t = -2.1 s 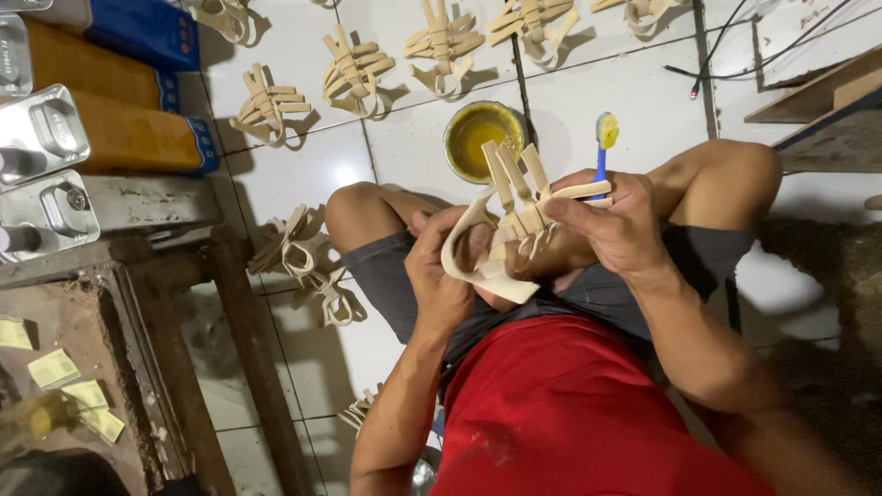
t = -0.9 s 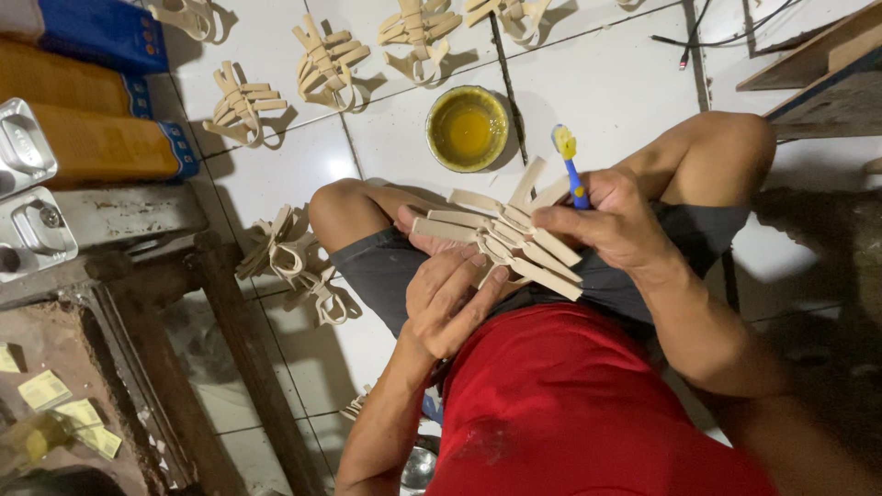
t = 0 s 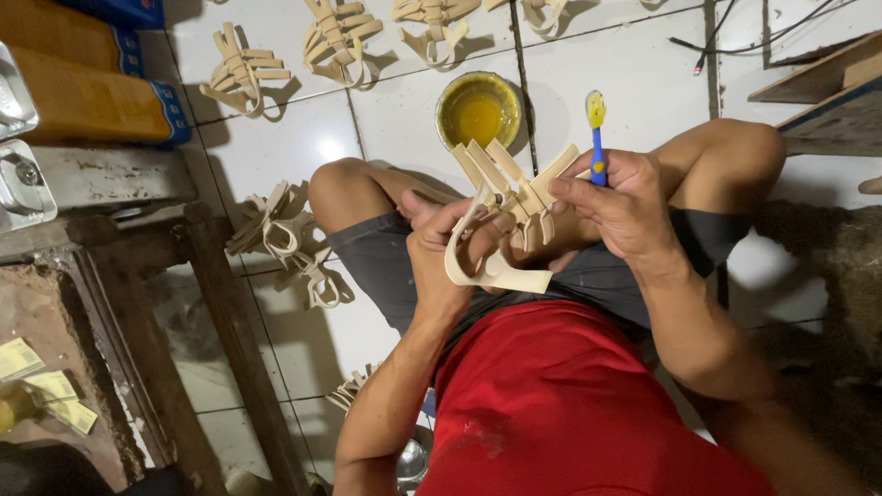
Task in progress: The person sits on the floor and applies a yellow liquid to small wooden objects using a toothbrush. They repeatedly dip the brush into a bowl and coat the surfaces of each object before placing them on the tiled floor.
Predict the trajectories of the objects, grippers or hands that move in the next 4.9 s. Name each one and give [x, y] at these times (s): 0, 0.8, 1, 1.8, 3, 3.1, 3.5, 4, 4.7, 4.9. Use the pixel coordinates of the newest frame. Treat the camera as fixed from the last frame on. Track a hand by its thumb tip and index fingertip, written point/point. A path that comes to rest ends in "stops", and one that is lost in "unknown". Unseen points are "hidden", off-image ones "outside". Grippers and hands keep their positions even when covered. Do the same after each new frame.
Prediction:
blue and yellow toothbrush: [597, 147] [503, 120] [487, 122] [577, 142] [533, 174] [556, 150] [535, 189] [572, 145] [527, 191] [522, 179]
beige woven strap piece: [513, 214] [456, 231] [452, 237] [506, 276] [481, 276] [474, 275] [492, 275] [487, 275] [485, 263] [494, 266]
left hand: [495, 224]/[493, 207] [413, 221]/[415, 202] [410, 219]/[417, 201] [487, 217]/[500, 197] [471, 212]/[465, 207] [450, 198]/[453, 199] [454, 198]/[467, 192] [450, 204]/[467, 196] [471, 201]/[476, 186] [468, 208]/[482, 188]
right hand: [560, 187]/[560, 179] [525, 135]/[516, 123] [503, 130]/[504, 128] [557, 186]/[539, 186] [521, 229]/[516, 176] [561, 195]/[541, 149] [570, 207]/[562, 176] [611, 171]/[606, 150] [559, 208]/[549, 176] [553, 202]/[543, 170]

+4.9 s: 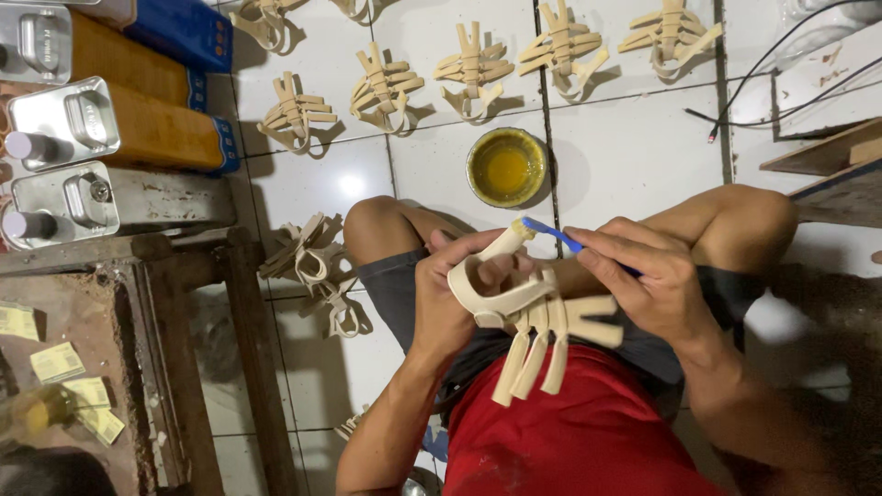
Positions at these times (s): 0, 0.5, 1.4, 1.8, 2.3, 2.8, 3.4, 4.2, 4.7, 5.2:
blue and yellow toothbrush: [554, 233] [566, 241] [670, 145] [588, 206] [594, 223] [575, 243] [595, 229] [590, 228] [613, 240] [571, 228]
beige woven strap piece: [524, 311] [518, 319] [491, 273] [544, 290] [526, 302] [528, 320] [510, 306] [502, 295] [518, 285] [531, 290]
left hand: [503, 256]/[515, 238] [499, 252]/[516, 234] [485, 282]/[491, 252] [539, 300]/[555, 275] [518, 319]/[540, 272] [514, 341]/[550, 291] [502, 336]/[536, 276] [501, 317]/[520, 267] [528, 311]/[538, 268] [542, 309]/[542, 276]
right hand: [582, 256]/[574, 226] [596, 253]/[586, 230] [675, 166]/[675, 157] [565, 247]/[571, 235] [620, 247]/[609, 214] [614, 248]/[600, 234] [622, 243]/[614, 221] [619, 244]/[611, 225] [588, 257]/[584, 248] [566, 269]/[563, 234]

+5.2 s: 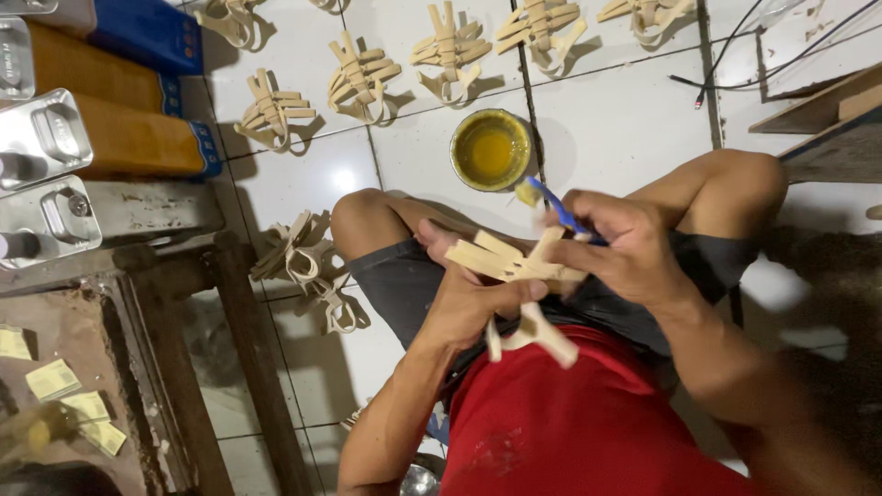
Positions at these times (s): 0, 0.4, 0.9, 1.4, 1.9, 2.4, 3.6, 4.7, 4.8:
blue and yellow toothbrush: [555, 207] [560, 220] [615, 169] [570, 229] [574, 226] [558, 188] [569, 220] [570, 184] [613, 166]
beige woven strap piece: [521, 273] [506, 273] [488, 269] [499, 276] [465, 255] [466, 260] [460, 246] [440, 238] [436, 236]
left hand: [533, 291]/[532, 257] [520, 281]/[520, 230] [505, 280]/[501, 236] [504, 288]/[508, 239] [467, 249]/[475, 225] [456, 254]/[461, 218] [472, 243]/[469, 214] [443, 237]/[484, 216] [460, 242]/[495, 226]
right hand: [553, 249]/[548, 214] [598, 235]/[582, 210] [631, 191]/[620, 175] [598, 228]/[585, 215] [602, 241]/[593, 221] [592, 214]/[583, 195] [591, 232]/[586, 206] [605, 211]/[599, 186] [630, 202]/[624, 177]

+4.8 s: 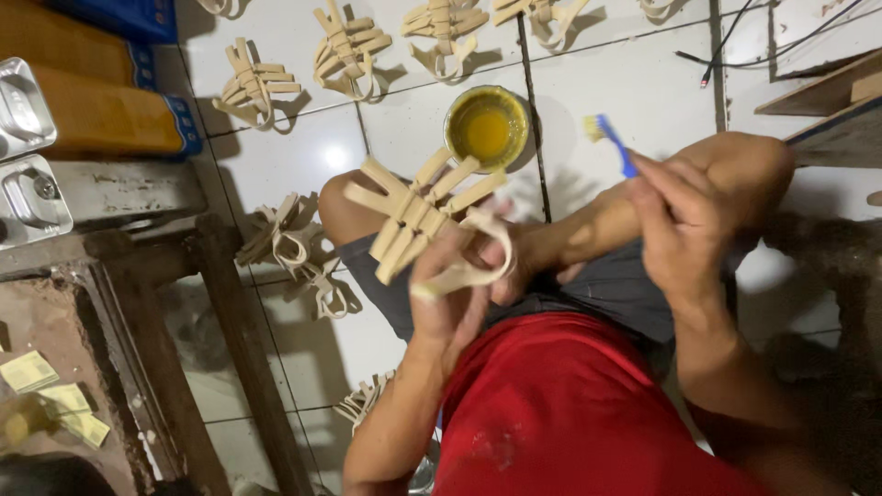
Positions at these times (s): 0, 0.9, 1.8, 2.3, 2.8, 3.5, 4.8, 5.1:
blue and yellow toothbrush: [617, 147] [550, 188] [584, 169] [528, 244] [705, 109] outside [235, 195] [198, 229]
beige woven strap piece: [430, 220] [406, 242] [422, 206] [481, 168] [589, 78] outside outside outside
left hand: [455, 228]/[492, 210] [470, 245]/[436, 191] [461, 213]/[455, 178] [512, 157]/[536, 167] [526, 229]/[526, 207] [520, 234]/[509, 238] [735, 391]/[739, 379] [744, 431]/[748, 420]
right hand: [633, 186]/[628, 159] [579, 212]/[570, 190] [589, 199]/[581, 185] [546, 238]/[543, 209] [654, 137]/[645, 142] [726, 12]/outside [345, 166]/[327, 140] [201, 372]/[161, 362]

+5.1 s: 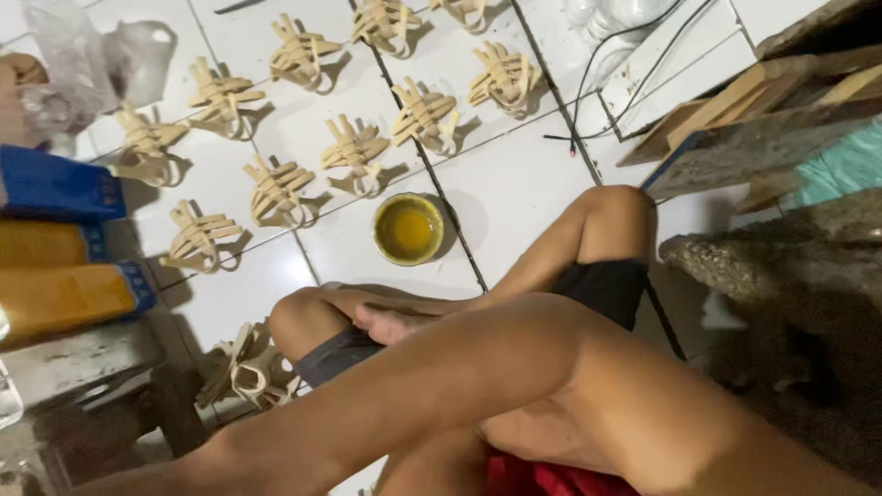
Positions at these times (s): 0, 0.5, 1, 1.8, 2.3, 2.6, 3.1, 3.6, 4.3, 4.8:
blue and yellow toothbrush: [136, 396] [58, 488] [313, 298] [478, 175] [460, 232] [346, 361] [418, 247] [457, 232] [477, 245] [511, 226]
beige woven strap piece: [243, 364] [243, 364] [243, 364] [243, 364] [218, 366] [312, 343] [389, 318] [414, 291] [424, 301] [420, 288]
left hand: [697, 451]/[701, 438] [698, 459]/[704, 446] [694, 459]/[700, 447] [345, 327]/[342, 317] [219, 381]/[197, 371] [303, 340]/[302, 325] [393, 322]/[372, 306] [418, 290]/[418, 278] [428, 301]/[430, 294] [429, 312]/[431, 302]

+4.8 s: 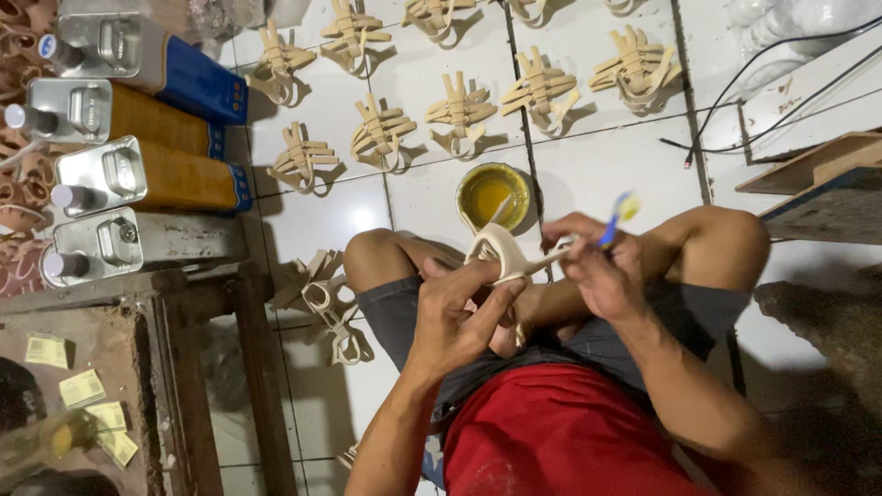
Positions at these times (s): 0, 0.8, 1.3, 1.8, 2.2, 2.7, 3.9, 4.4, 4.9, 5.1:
blue and yellow toothbrush: [613, 225] [649, 229] [639, 245] [602, 232] [595, 257] [557, 251] [524, 204] [563, 231] [557, 237] [575, 199]
beige woven strap piece: [504, 262] [533, 253] [528, 278] [539, 345] [558, 337] [510, 329] [426, 286] [504, 304] [503, 311] [505, 316]
left hand: [515, 285]/[518, 277] [501, 274]/[490, 243] [500, 287]/[483, 261] [517, 287]/[530, 273] [533, 292]/[542, 275] [478, 268]/[484, 272] [383, 271]/[394, 261] [483, 249]/[490, 233] [488, 254]/[495, 235] [489, 265]/[494, 243]
right hand: [562, 244]/[549, 238] [576, 249]/[582, 234] [576, 263]/[579, 246] [567, 258]/[548, 258] [546, 275]/[551, 272] [560, 296]/[543, 264] [550, 213]/[549, 209] [591, 247]/[580, 223] [578, 250]/[567, 229] [596, 226]/[590, 205]

